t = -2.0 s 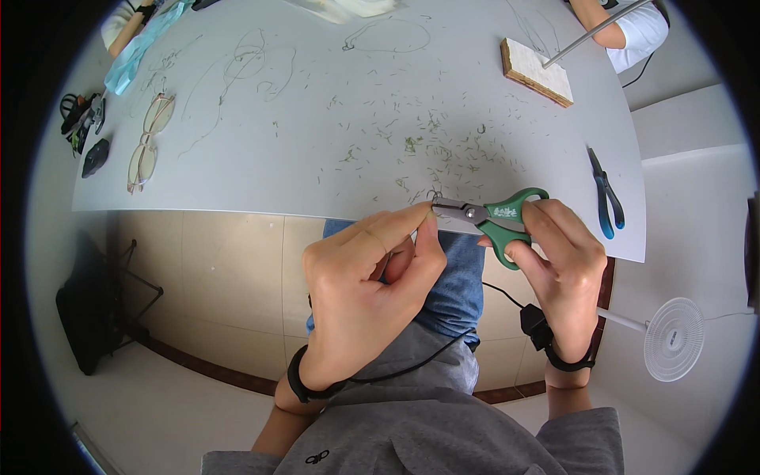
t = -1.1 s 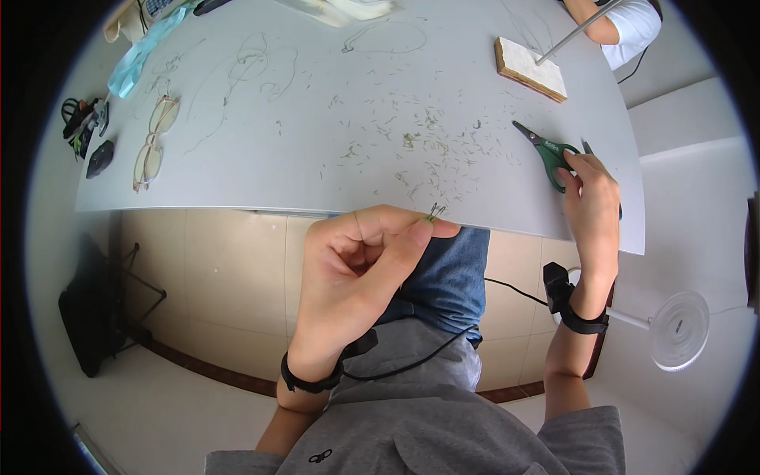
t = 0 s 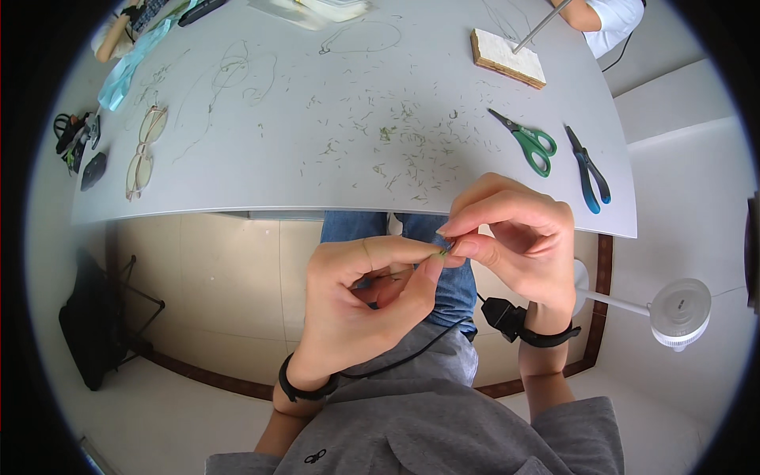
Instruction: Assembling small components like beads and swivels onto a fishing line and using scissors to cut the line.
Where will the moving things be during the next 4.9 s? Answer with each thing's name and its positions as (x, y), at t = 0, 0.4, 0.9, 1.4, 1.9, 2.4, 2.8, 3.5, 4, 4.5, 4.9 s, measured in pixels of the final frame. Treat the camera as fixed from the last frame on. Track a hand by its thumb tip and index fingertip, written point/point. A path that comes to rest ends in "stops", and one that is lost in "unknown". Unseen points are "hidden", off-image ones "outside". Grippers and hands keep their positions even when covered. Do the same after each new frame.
fishing line with hooks: (446, 248) (453, 238) (518, 243) (612, 229) hidden hidden outside hidden hidden hidden hidden
left hand: (432, 262)/(449, 251) (431, 247)/(447, 226) (295, 245)/(351, 298) (339, 178)/(338, 253) outside outside outside (304, 189)/(323, 122) (260, 205)/(274, 155) (275, 195)/(286, 147) (283, 192)/(299, 150)
right hand: (455, 254)/(455, 228) (465, 240)/(470, 225) (524, 238)/(532, 229) (607, 214)/(613, 211) unknown

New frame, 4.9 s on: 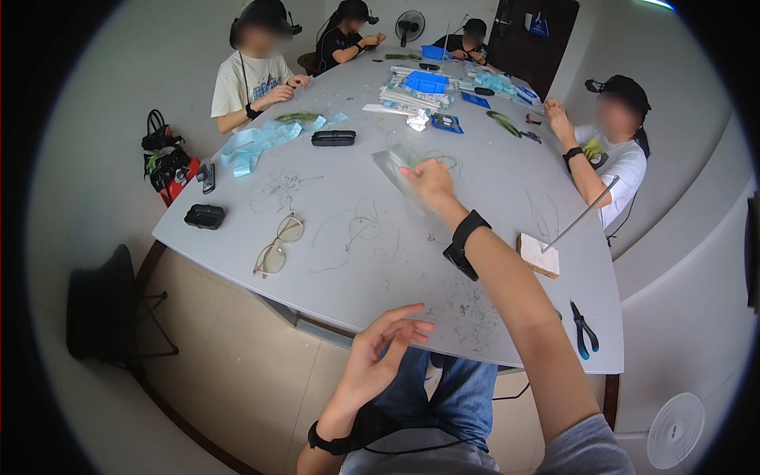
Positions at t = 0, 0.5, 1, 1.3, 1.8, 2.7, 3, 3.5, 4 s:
clear plastic sleeve: (403, 164) (394, 152) (396, 164) (420, 147) (582, 203) (603, 126) (609, 127) (619, 133) (579, 202)
left hand: (409, 330)/(422, 308) (406, 331)/(419, 311) (407, 332)/(420, 311) (412, 264)/(398, 233) (559, 191)/(555, 191) (604, 126)/(593, 131) (610, 131)/(599, 134) (611, 158)/(603, 156) (559, 227)/(557, 227)
right hand: (401, 174)/(418, 187) (407, 175)/(409, 170) (398, 180)/(405, 180) (428, 142)/(430, 144) (591, 160)/(583, 152) (597, 181)/(593, 174) (598, 179)/(594, 180) (592, 200)/(589, 190) (597, 242)/(594, 227)

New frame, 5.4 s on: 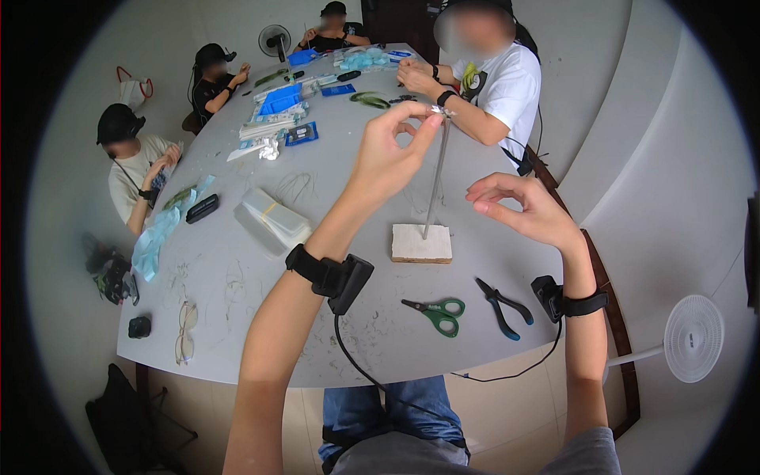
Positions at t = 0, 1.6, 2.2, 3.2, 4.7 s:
clear plastic sleeve: (436, 160) (180, 248) (191, 242) stops
left hand: (438, 121)/(439, 114) (202, 411)/(201, 401) (203, 400)/(207, 388) (278, 386)/(284, 377) (271, 389)/(280, 385)
right hand: (478, 209)/(474, 197) (185, 224)/(188, 219) (187, 313)/(195, 303) (483, 232)/(461, 221) (450, 198)/(448, 196)

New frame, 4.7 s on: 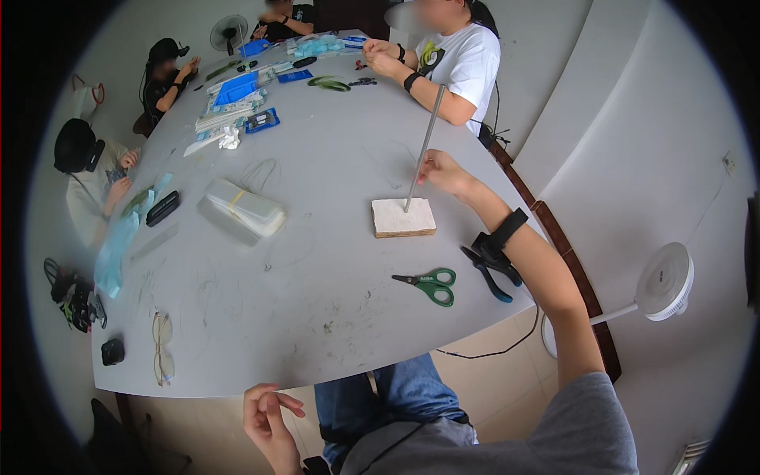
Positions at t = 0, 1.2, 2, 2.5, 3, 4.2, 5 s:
metal rod stand with wooden base: (404, 216) (404, 216) (408, 217) (397, 206) (385, 214) stops
fishing line with hooks: (420, 176) (482, 98) (473, 114) (486, 137) (526, 131) (450, 342) (400, 338)
left hand: (268, 393)/(275, 386) (274, 397)/(283, 393) (419, 162)/(409, 155) (401, 144)/(399, 155) (382, 149)/(366, 139) (427, 352)/(427, 331) (329, 373)/(342, 363)
right hand: (417, 172)/(415, 171) (478, 86)/(480, 90) (471, 98)/(471, 104) (481, 109)/(481, 113) (525, 114)/(521, 124) (479, 320)/(469, 283) (426, 327)/(423, 326)

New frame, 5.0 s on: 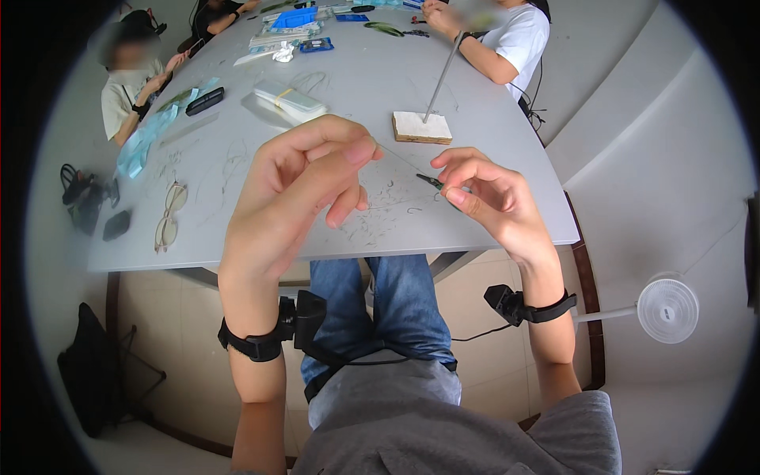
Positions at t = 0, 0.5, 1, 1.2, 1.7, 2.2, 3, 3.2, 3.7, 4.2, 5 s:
fishing line with hooks: (427, 175) (433, 205) (415, 221) (398, 226) (408, 208) (396, 196) (388, 183) (385, 184) (387, 189) (390, 194) (383, 198)
left hand: (360, 150)/(371, 158) (367, 235)/(365, 229) (372, 234)/(372, 231) (378, 239)/(382, 234) (360, 196)/(354, 215) (345, 152)/(343, 192) (326, 140)/(335, 176) (330, 133)/(353, 162) unknown
right hand: (449, 197)/(447, 194) (449, 201)/(445, 198) (425, 218)/(424, 210) (409, 224)/(409, 216) (427, 214)/(420, 207) (432, 201)/(405, 214) (405, 231)/(397, 212) (401, 233)/(391, 207) (369, 241)/(376, 206) (377, 245)/(366, 226) (388, 254)/(390, 244)

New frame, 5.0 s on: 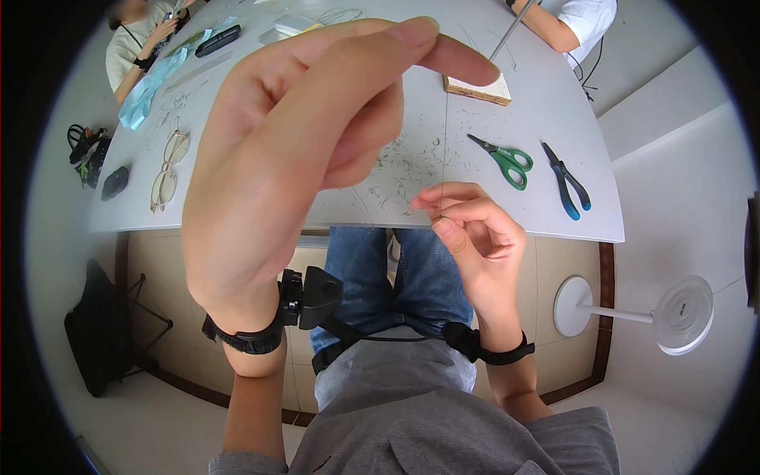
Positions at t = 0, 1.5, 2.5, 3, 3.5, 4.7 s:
fishing line with hooks: (445, 160) (388, 261) (379, 228) (385, 285) (414, 286) (437, 300)
left hand: (353, 31)/(407, 69) (408, 79)/(489, 104) (277, 152)/(376, 82) (208, 376)/(227, 314) (393, 280)/(401, 262) (419, 303)/(423, 301)
right hand: (433, 229)/(439, 218) (384, 249)/(390, 231) (396, 261)/(404, 249) (432, 281)/(435, 272) (440, 305)/(439, 291) (446, 305)/(458, 294)

